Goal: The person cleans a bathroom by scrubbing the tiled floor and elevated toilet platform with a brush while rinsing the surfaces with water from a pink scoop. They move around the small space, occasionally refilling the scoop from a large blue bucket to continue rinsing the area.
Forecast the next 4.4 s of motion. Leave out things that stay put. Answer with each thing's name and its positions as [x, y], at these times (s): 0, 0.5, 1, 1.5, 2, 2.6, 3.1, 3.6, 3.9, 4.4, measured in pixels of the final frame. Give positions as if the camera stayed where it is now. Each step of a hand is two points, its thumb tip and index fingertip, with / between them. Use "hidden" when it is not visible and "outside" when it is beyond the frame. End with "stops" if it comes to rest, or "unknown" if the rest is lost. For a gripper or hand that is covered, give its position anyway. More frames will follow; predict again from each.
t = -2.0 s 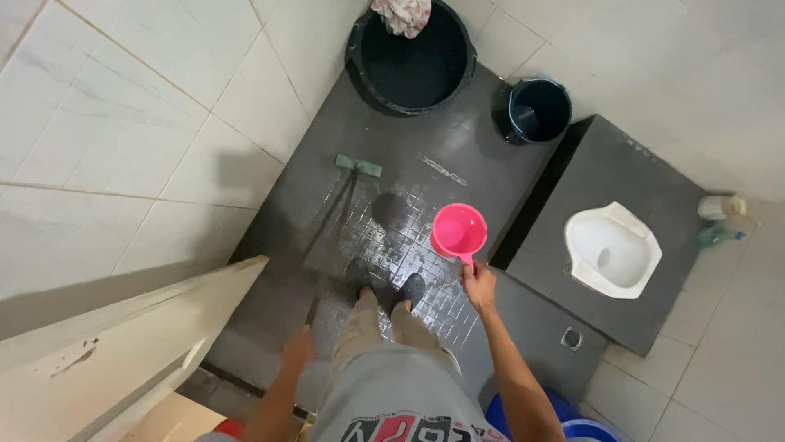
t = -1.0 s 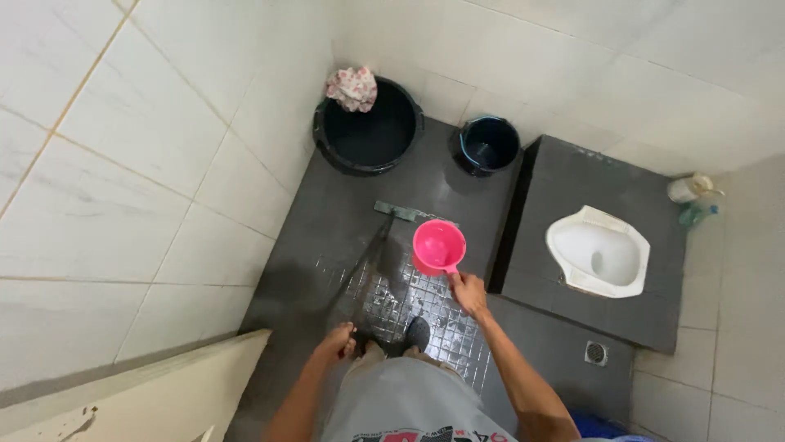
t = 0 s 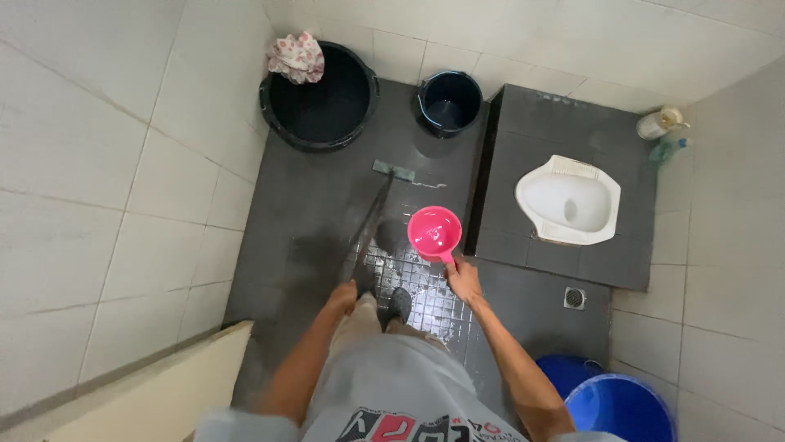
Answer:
pink water scoop: [434, 233] [426, 202] [426, 209] [430, 206] [440, 213] [438, 207] [448, 205] [450, 204] [445, 201] [444, 198]
long-handled green scrub brush: [377, 219] [368, 167] [360, 208] [367, 193] [364, 201] [370, 171] [381, 175] [375, 122] [375, 149] [383, 116]
left hand: [356, 277]/[356, 302] [362, 228]/[363, 233] [342, 282]/[343, 274] [357, 252]/[356, 261] [349, 265]/[347, 280] [359, 246]/[359, 246] [360, 240]/[359, 255] [367, 197]/[365, 194] [365, 216]/[365, 229] [373, 188]/[371, 189]
right hand: [447, 258]/[447, 266] [437, 228]/[438, 242] [437, 237]/[438, 250] [443, 237]/[441, 245] [448, 245]/[447, 253] [449, 239]/[446, 248] [456, 234]/[453, 244] [457, 234]/[457, 232] [454, 230]/[452, 232] [453, 229]/[452, 238]

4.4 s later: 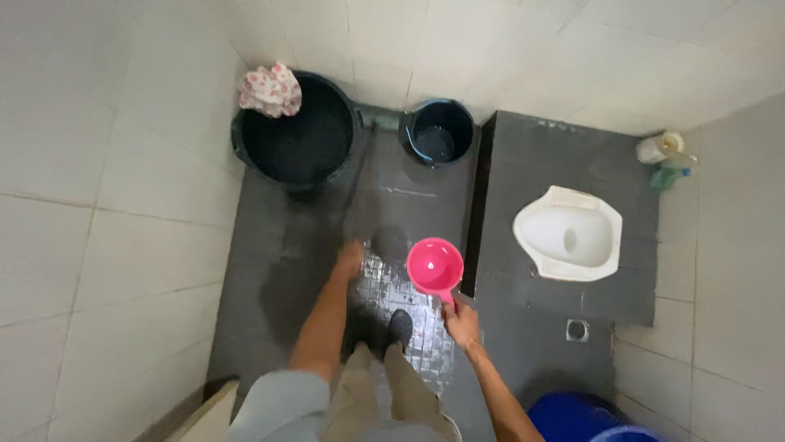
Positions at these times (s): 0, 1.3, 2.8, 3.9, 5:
pink water scoop: [434, 266] [447, 286] [400, 232] [487, 310] [533, 314]
long-handled green scrub brush: [367, 177] [359, 278] [373, 217] [367, 284] [463, 251]
left hand: [361, 252]/[359, 252] [325, 362]/[320, 370] [344, 323]/[341, 334] [292, 360]/[279, 373] [395, 306]/[381, 318]
right hand: [446, 301]/[446, 308] [457, 320]/[455, 331] [403, 242]/[406, 251] [483, 335]/[472, 342] [525, 342]/[511, 351]

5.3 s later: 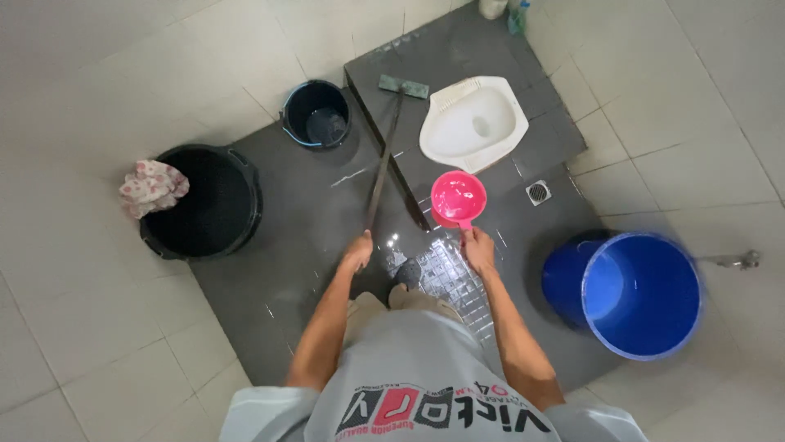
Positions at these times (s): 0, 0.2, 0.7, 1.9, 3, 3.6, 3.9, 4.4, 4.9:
pink water scoop: [457, 199] [458, 195] [431, 178] [378, 166] [383, 166] [404, 177] [400, 173] [417, 173] [441, 177]
long-handled green scrub brush: [386, 152] [387, 148] [352, 149] [331, 121] [322, 103] [317, 103] [311, 112] [368, 72] [339, 115]
left hand: [368, 229]/[371, 256] [366, 226]/[367, 250] [308, 232]/[308, 249] [290, 203]/[288, 208] [279, 172]/[276, 190] [267, 175]/[265, 188] [261, 184]/[255, 202] [324, 126]/[319, 143] [282, 183]/[275, 200]
right hand: [465, 227]/[462, 241] [465, 223]/[462, 235] [433, 207]/[429, 219] [377, 196]/[373, 206] [385, 196]/[382, 206] [403, 207]/[397, 215] [400, 203]/[393, 214] [413, 205]/[408, 213] [433, 209]/[427, 214]

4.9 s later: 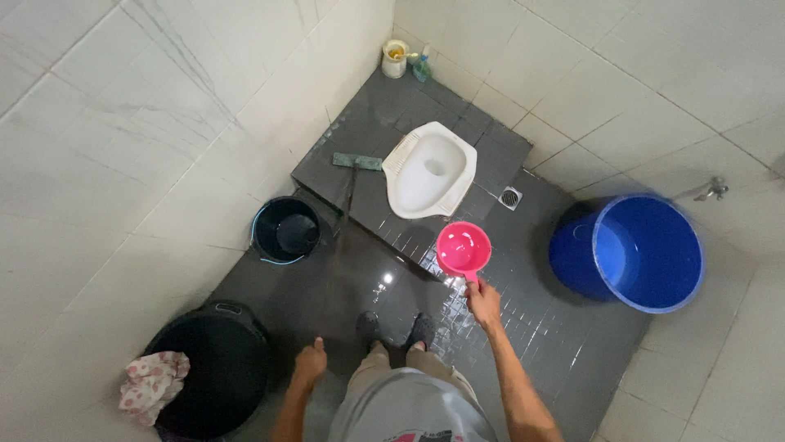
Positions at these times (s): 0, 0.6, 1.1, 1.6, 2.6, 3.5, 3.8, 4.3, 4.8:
pink water scoop: [462, 249] [498, 266] [501, 269] [456, 230] [452, 244] [546, 270] [566, 275] [569, 282] [571, 297]
long-handled green scrub brush: [341, 236] [379, 148] [363, 209] [370, 171] [344, 316] [437, 306] [456, 307] [467, 311] [503, 249]
left hand: [323, 328]/[320, 344] [361, 208]/[358, 224] [341, 291]/[335, 312] [355, 242]/[356, 262] [277, 435]/outside [375, 387]/[362, 403] [401, 398]/[389, 422] [404, 395]/[391, 417] [455, 306]/[449, 335]
right hand: [472, 282]/[467, 287] [503, 296]/[497, 305] [505, 297]/[498, 305] [469, 262]/[466, 273] [465, 274]/[459, 283] [553, 304]/[545, 311] [572, 306]/[566, 318] [575, 315]/[565, 322] [575, 330]/[567, 340]

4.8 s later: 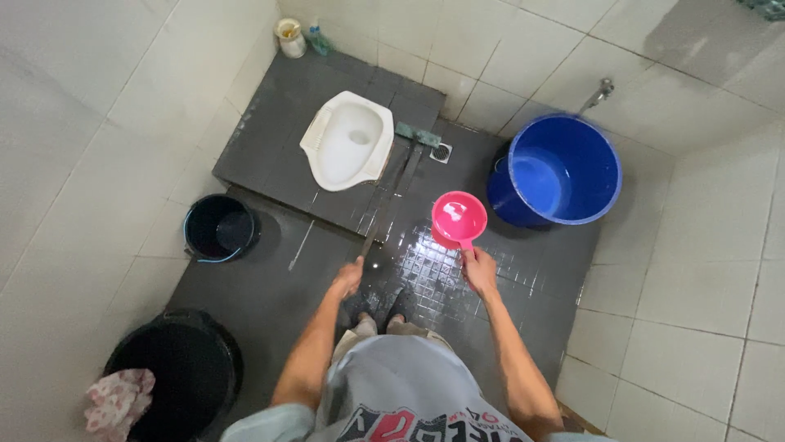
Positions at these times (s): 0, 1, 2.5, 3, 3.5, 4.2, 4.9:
pink water scoop: [459, 219] [451, 226] [514, 180] [502, 174] [490, 156] [502, 169] [449, 147]
long-handled green scrub brush: [396, 189] [392, 173] [396, 96] [392, 108] [397, 132] [387, 122] [355, 112]
left hand: [362, 253]/[360, 281] [368, 234]/[367, 247] [376, 162]/[378, 185] [371, 180]/[375, 203] [372, 210]/[367, 223] [368, 196]/[362, 210] [325, 186]/[322, 201]
right hand: [466, 248]/[462, 259] [459, 255]/[454, 264] [520, 207]/[514, 218] [510, 203]/[507, 216] [499, 184]/[496, 194] [513, 194]/[509, 204] [461, 176]/[460, 183]

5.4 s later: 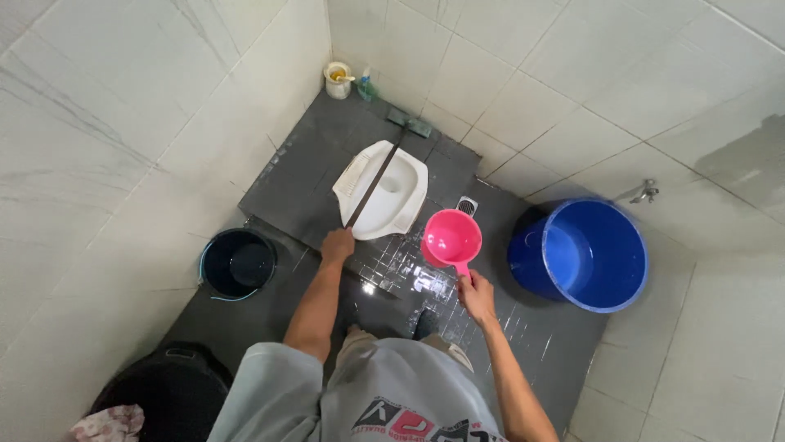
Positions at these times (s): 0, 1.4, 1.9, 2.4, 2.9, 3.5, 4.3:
pink water scoop: [451, 239] [446, 263] [451, 261] [447, 259] [442, 259] [436, 252] [420, 247]
long-handled green scrub brush: [381, 172] [362, 163] [344, 186] [337, 177] [334, 170] [325, 167] [322, 158]
left hand: [348, 228]/[343, 240] [334, 222]/[331, 233] [314, 260]/[311, 274] [309, 256]/[308, 270] [306, 246]/[306, 260] [306, 239]/[304, 252] [304, 229]/[301, 238]
right hand: [462, 275]/[457, 282] [454, 300]/[447, 304] [456, 294]/[450, 299] [452, 292]/[446, 298] [449, 293]/[443, 297] [444, 285]/[441, 296] [432, 280]/[431, 291]

